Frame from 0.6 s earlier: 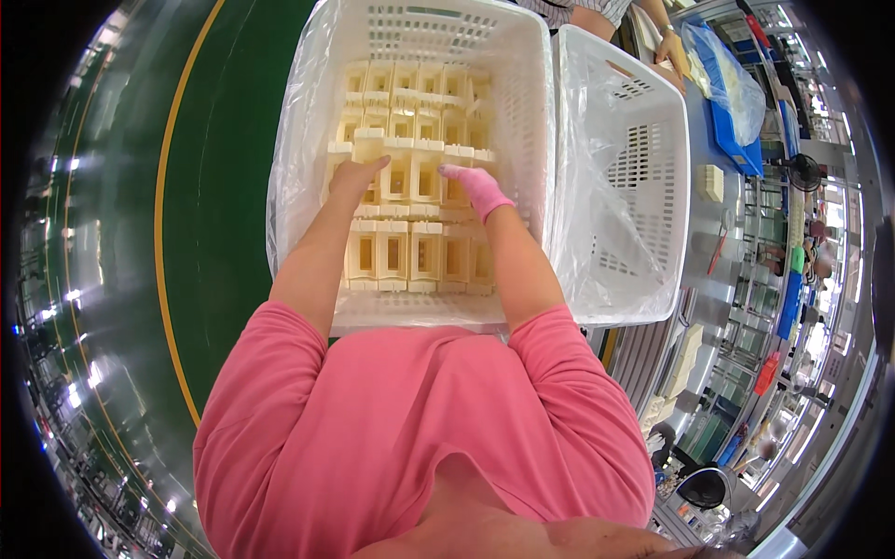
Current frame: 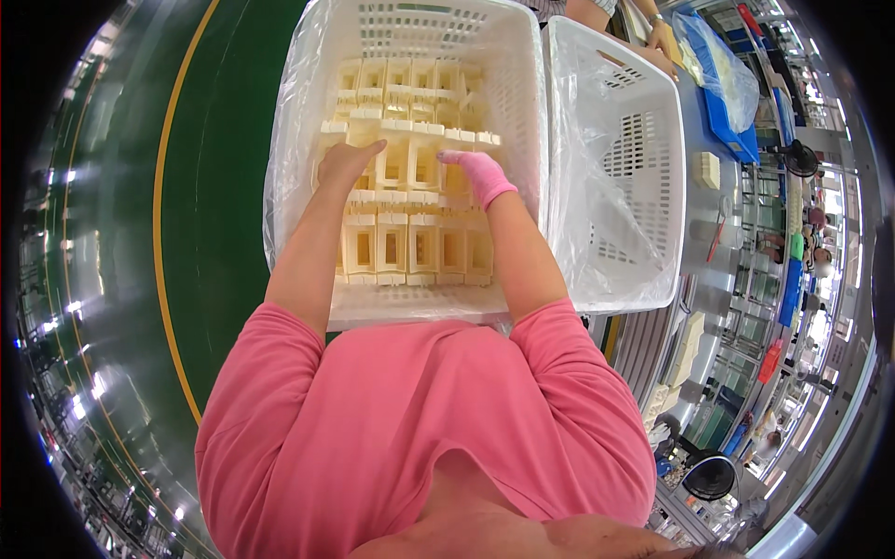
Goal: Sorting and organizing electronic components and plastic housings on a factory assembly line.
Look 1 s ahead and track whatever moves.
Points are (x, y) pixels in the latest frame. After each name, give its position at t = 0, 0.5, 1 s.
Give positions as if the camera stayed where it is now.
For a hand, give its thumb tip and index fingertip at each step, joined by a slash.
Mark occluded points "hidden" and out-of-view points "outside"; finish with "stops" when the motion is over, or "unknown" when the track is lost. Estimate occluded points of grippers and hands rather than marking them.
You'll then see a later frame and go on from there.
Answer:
row of cream plastic housings: (410, 158) (415, 104) (571, 110)
left hand: (385, 145)/(356, 157) (378, 85)/(331, 86) (524, 57)/(472, 14)
right hand: (443, 154)/(454, 159) (471, 109)/(488, 114) (628, 168)/(649, 153)

